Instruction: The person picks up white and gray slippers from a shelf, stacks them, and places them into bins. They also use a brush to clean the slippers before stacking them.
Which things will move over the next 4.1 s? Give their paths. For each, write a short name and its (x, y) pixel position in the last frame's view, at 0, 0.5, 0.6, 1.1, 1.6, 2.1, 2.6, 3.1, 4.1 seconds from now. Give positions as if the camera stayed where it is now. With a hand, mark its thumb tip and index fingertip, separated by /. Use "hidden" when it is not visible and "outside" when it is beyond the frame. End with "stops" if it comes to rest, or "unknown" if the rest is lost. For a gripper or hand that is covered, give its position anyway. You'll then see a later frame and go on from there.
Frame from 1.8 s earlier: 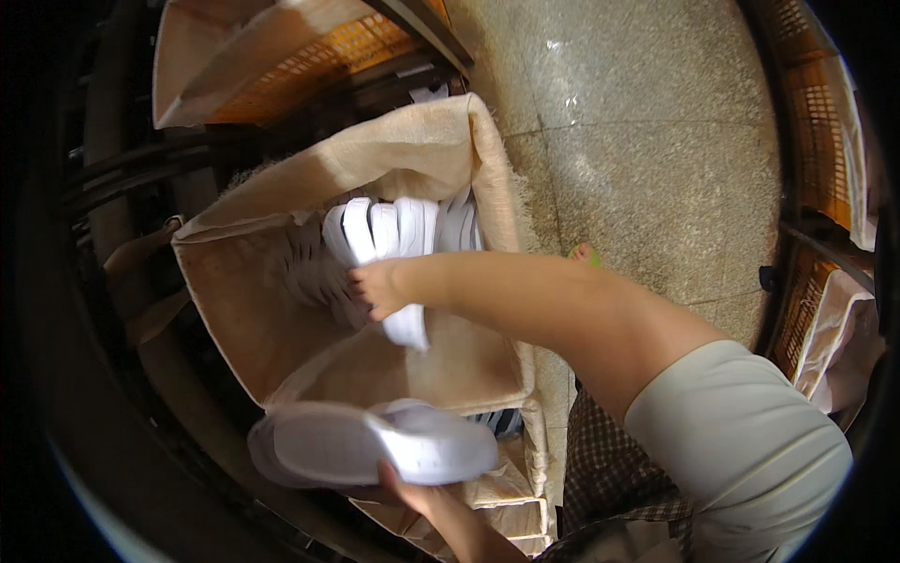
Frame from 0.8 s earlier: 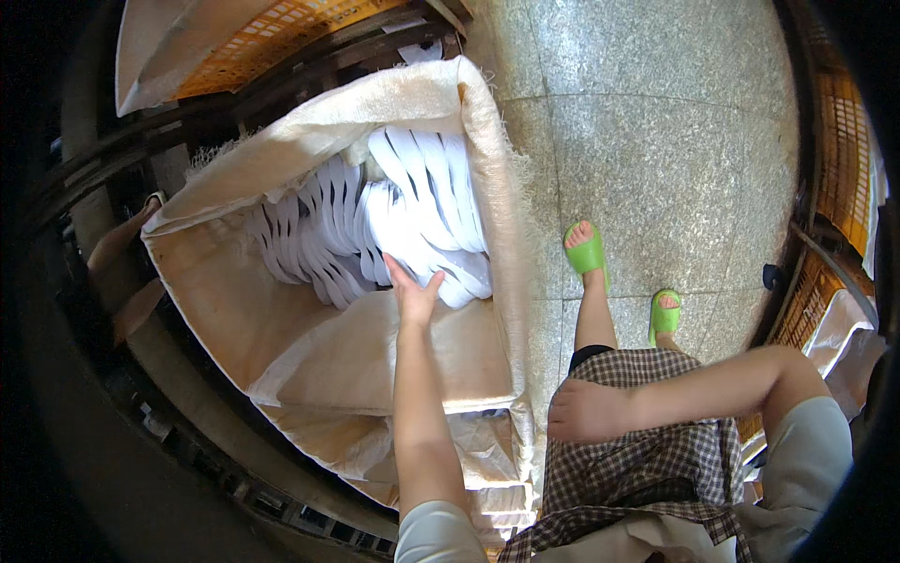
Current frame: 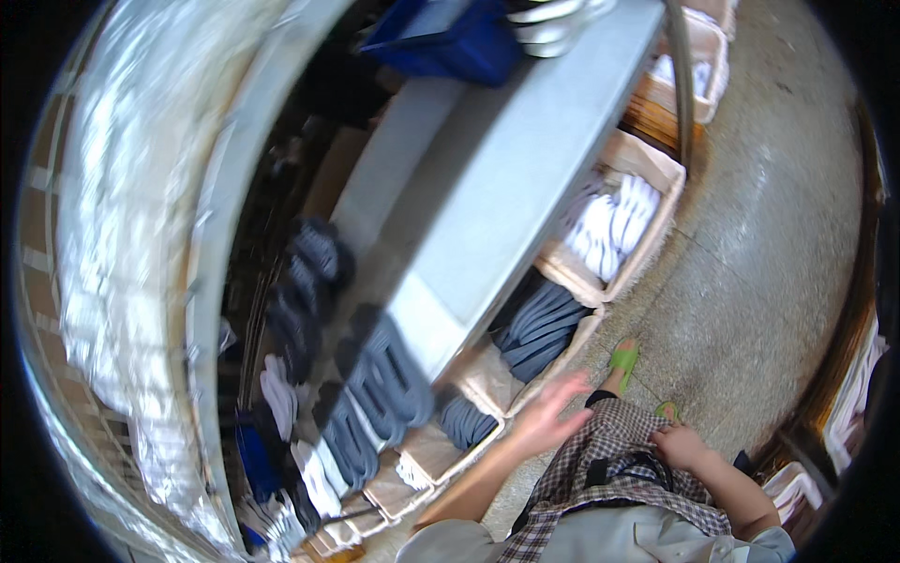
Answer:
stack of gray slipper soles: (321, 253) (321, 253) (336, 260) (326, 248) (405, 543) outside (402, 557) outside (406, 558)
left hand: (585, 408)/(585, 373) (327, 298)/(335, 295) (329, 277)/(345, 276) (331, 271)/(341, 266) (375, 531)/(398, 539) outside/(445, 544) (407, 550)/(418, 530) (403, 561)/(429, 557) (413, 554)/(437, 554)
right hand: (656, 452)/(658, 443) (643, 464)/(648, 451) (609, 473)/(616, 462) (549, 497)/(552, 484) outside/(485, 524) outside outside outside outside

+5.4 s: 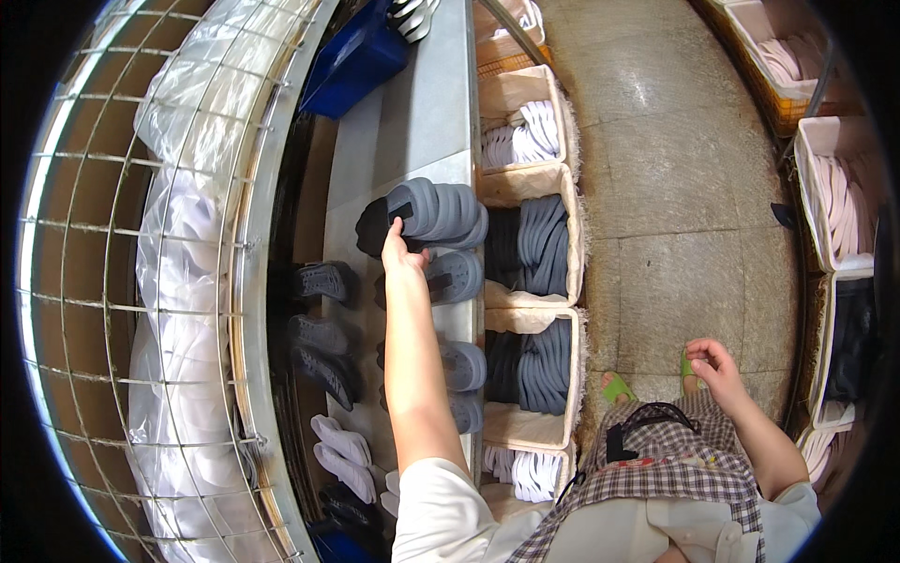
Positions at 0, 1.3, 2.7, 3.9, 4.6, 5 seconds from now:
stack of gray slipper soles: (322, 281) (431, 342) (592, 350) (593, 342) (586, 355) (603, 396)
left hand: (396, 214)/(405, 226) (429, 442)/(449, 429) (599, 366)/(593, 335) (599, 364)/(583, 333) (600, 368)/(585, 336) (630, 401)/(621, 370)
right hand: (693, 366)/(691, 353) (554, 398)/(540, 339) (636, 433)/(643, 329) (640, 415)/(631, 332) (651, 406)/(648, 336) (655, 373)/(635, 357)

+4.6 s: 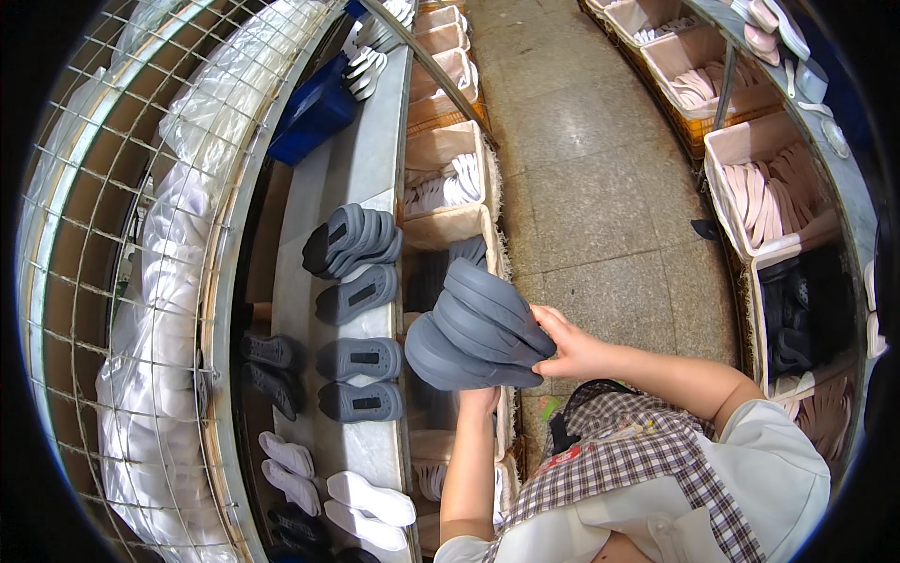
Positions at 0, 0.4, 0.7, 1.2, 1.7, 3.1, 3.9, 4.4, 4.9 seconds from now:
stack of gray slipper soles: (478, 331) (492, 358) (477, 350) (472, 355) (460, 364) (349, 278) stops
stack of gray slipper soles: (271, 350) (271, 350) (271, 350) (271, 350) (271, 350) (275, 351) (305, 381) (425, 330) (477, 327)
left hand: (490, 339)/(480, 320) (513, 357)/(503, 335) (464, 359)/(486, 345) (466, 358)/(489, 346) (460, 365)/(478, 349) (288, 370)/(294, 375) (331, 451)/(338, 435) (458, 442)/(455, 407) (458, 338)/(461, 321)
right hand: (541, 369)/(523, 305) (533, 333)/(507, 316) (536, 360)/(507, 335) (543, 369)/(507, 337) (528, 374)/(495, 344) (528, 366)/(527, 366) (478, 374)/(474, 365) (457, 356)/(450, 319) (504, 341)/(500, 300)

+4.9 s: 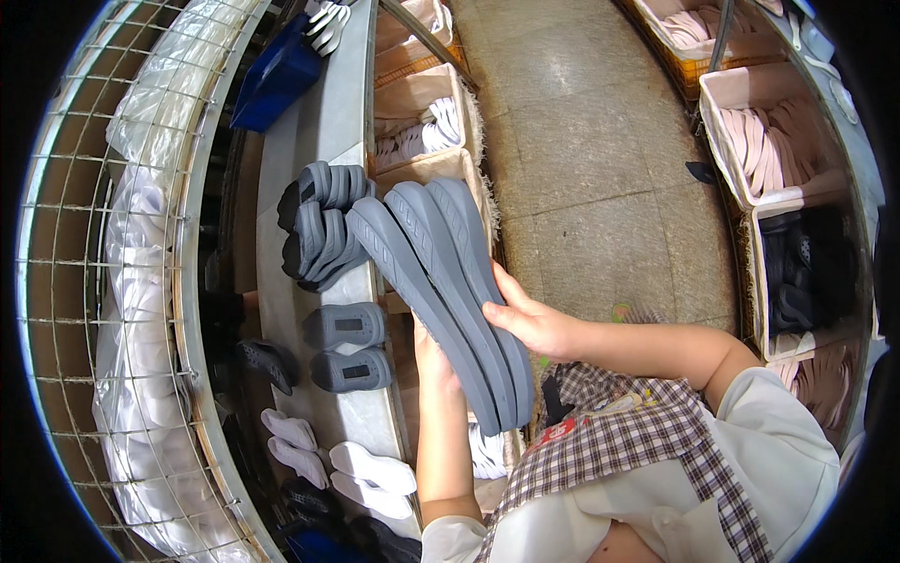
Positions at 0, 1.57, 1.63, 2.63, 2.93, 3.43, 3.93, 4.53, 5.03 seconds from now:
stack of gray slipper soles: (450, 296) (465, 321) (462, 320) (339, 344) (344, 322) stops
stack of gray slipper soles: (267, 363) (267, 363) (267, 363) (267, 363) (267, 363) (267, 363) (280, 356) (344, 427) (521, 493)
left hand: (435, 302)/(439, 281) (476, 319)/(480, 299) (481, 321)/(480, 300) (320, 354)/(328, 334) (326, 326)/(341, 322) (297, 386)/(308, 390) (296, 377)/(303, 375) (373, 480)/(376, 464) (516, 522)/(489, 472)
right hand: (482, 307)/(478, 258) (541, 327)/(507, 290) (545, 327)/(507, 291) (521, 349)/(504, 331) (538, 352)/(529, 342) (518, 350)/(514, 345) (505, 373)/(504, 368) (501, 422)/(492, 402) (553, 509)/(530, 448)

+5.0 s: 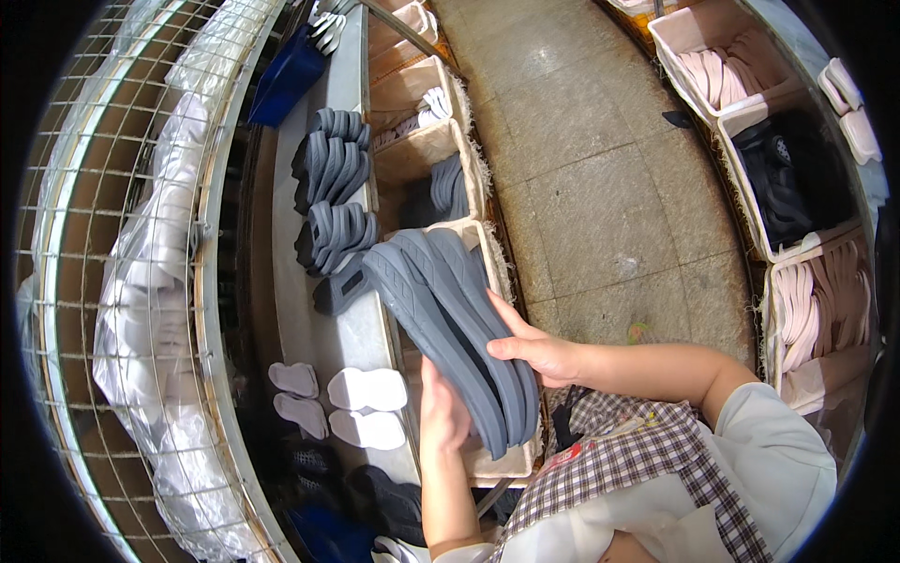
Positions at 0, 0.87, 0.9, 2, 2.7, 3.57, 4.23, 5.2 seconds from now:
stack of gray slipper soles: (457, 331) (402, 415) (405, 417) (433, 420) (359, 348) (339, 274) stops
stack of white slipper soles: (294, 379) (294, 379) (294, 379) (294, 379) (294, 379) (294, 378) (287, 390) (319, 408)
left hand: (458, 384)/(440, 339) (436, 397)/(420, 372) (436, 396)/(421, 372) (452, 407)/(461, 393) (347, 350)/(358, 332) (299, 366)/(309, 368) (293, 415)/(295, 408) (337, 468)/(338, 453)
right hand: (487, 341)/(473, 295) (470, 437)/(446, 367) (472, 437)/(446, 367) (504, 425)/(474, 392) (522, 382)/(507, 354) (556, 372)/(550, 359) (530, 422)/(532, 406) (484, 411)/(479, 388)

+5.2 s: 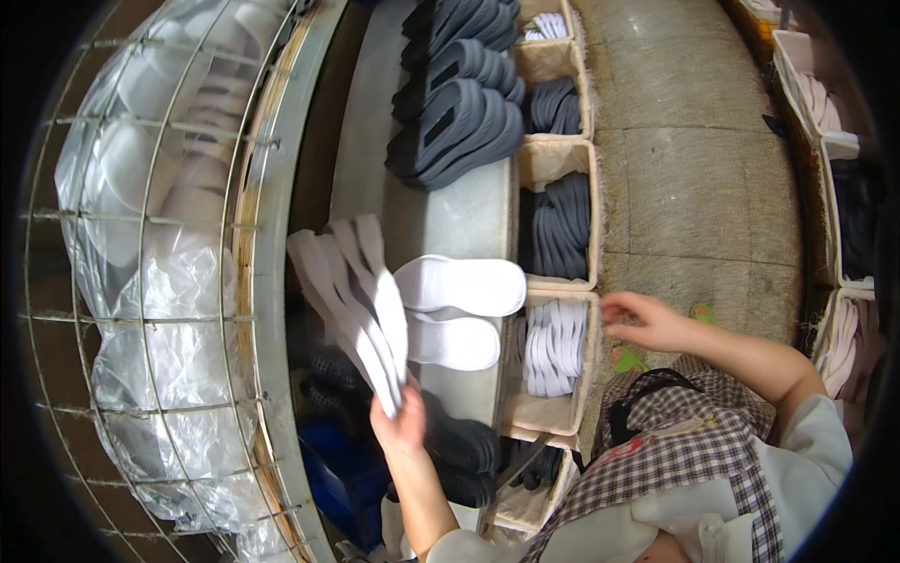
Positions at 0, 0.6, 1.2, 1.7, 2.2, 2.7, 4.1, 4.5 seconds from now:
stack of white slipper soles: (359, 307) (598, 281) (639, 276) (655, 284) (665, 300) (666, 280) (789, 29) hidden
left hand: (377, 385)/(383, 365) (567, 309)/(567, 274) unknown
right hand: (611, 337)/(603, 309) (685, 310)/(635, 238) (697, 315)/(659, 231) (703, 293)/(663, 235) (698, 283)/(664, 244) (718, 296)/(701, 245) unknown

